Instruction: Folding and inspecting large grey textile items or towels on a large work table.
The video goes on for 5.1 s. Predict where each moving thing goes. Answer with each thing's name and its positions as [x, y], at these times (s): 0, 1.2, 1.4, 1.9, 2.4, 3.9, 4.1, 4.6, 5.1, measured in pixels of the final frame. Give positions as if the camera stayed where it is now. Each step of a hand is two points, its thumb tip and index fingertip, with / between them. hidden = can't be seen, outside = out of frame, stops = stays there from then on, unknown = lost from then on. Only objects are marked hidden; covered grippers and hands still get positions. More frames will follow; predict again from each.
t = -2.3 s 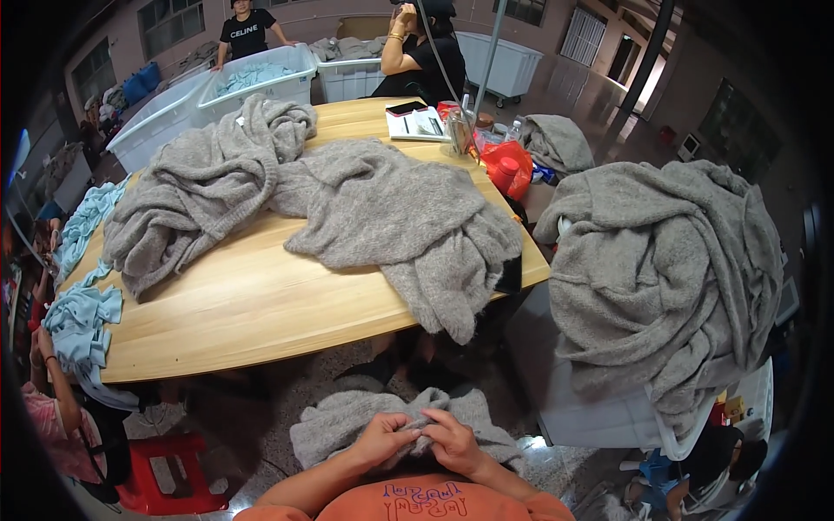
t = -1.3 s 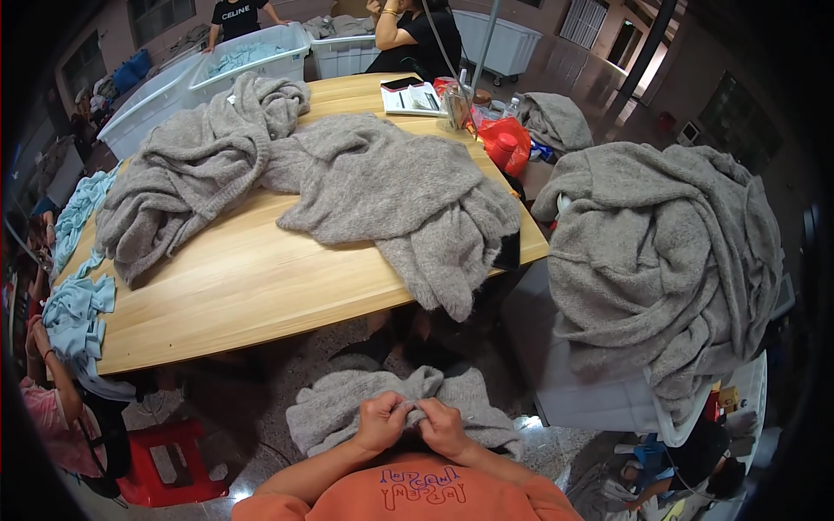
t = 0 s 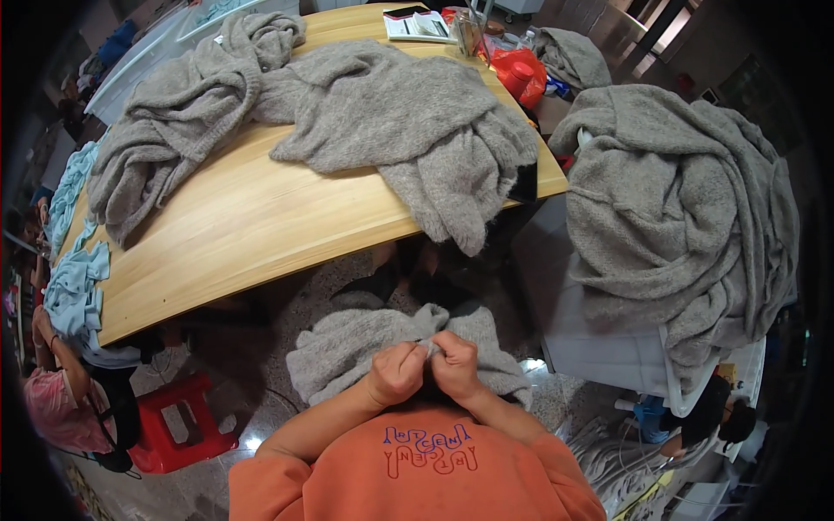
left hand: [419, 356]/[422, 349] [407, 364]/[405, 361] [410, 358]/[412, 357] [418, 376]/[417, 372] [420, 379]/[422, 380] [423, 364]/[423, 362] [421, 364]/[424, 365] [415, 367]/[416, 366] [407, 358]/[406, 361]
right hand: [435, 350]/[429, 346] [423, 366]/[422, 364] [423, 363]/[423, 361] [427, 367]/[423, 364] [423, 371]/[422, 367] [444, 383]/[433, 372] [435, 381]/[428, 375] [431, 372]/[425, 364] [434, 374]/[422, 364]

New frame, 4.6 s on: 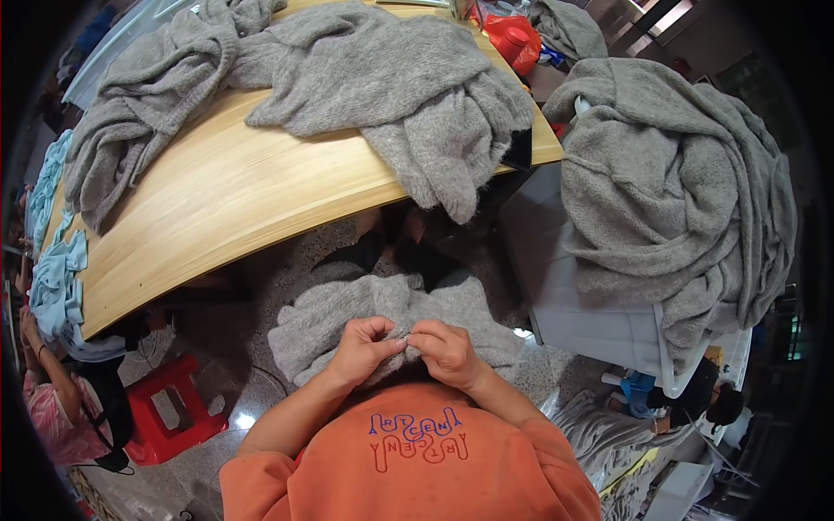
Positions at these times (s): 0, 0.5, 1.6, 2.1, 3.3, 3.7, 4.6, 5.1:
left hand: [403, 343]/[404, 341] [394, 333]/[394, 336] [395, 341]/[396, 344] [382, 332]/[383, 337] [408, 355]/[401, 358] [377, 325]/[377, 321] [406, 341]/[410, 343] [404, 344]/[404, 341]
right hand: [421, 348]/[414, 340] [423, 350]/[411, 340] [406, 342]/[403, 345] [404, 349]/[403, 352] [405, 342]/[403, 344] [445, 359]/[442, 339] [427, 357]/[421, 349] [424, 350]/[414, 335]

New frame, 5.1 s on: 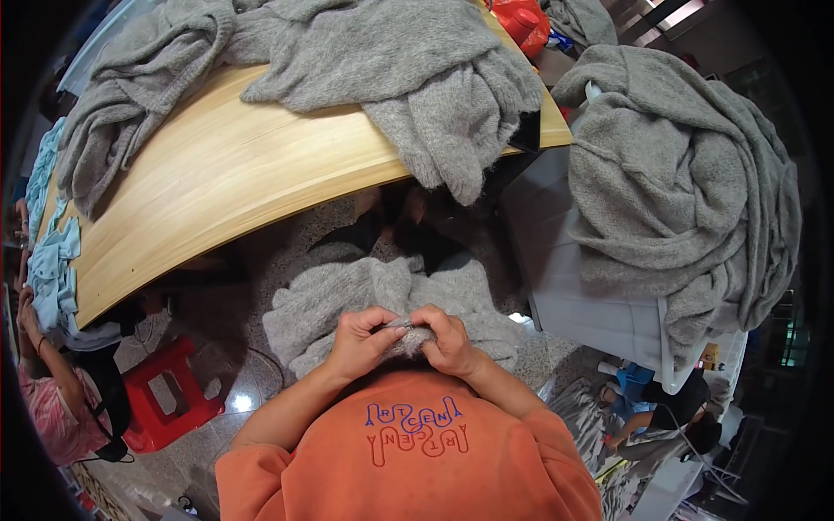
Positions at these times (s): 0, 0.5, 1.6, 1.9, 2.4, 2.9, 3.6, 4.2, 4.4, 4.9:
left hand: [403, 332]/[404, 328] [396, 324]/[394, 325] [384, 329]/[384, 324] [379, 335]/[378, 333] [390, 336]/[388, 337] [386, 331]/[389, 330] [402, 331]/[401, 327] [393, 332]/[394, 329] [393, 338]/[391, 331] [386, 334]/[387, 330]
right hand: [424, 338]/[413, 322] [420, 335]/[410, 321] [431, 315]/[432, 310] [426, 336]/[419, 316] [405, 333]/[400, 331] [409, 332]/[407, 315] [422, 354]/[413, 347] [410, 343]/[406, 336] [413, 335]/[403, 330] [408, 335]/[395, 320]

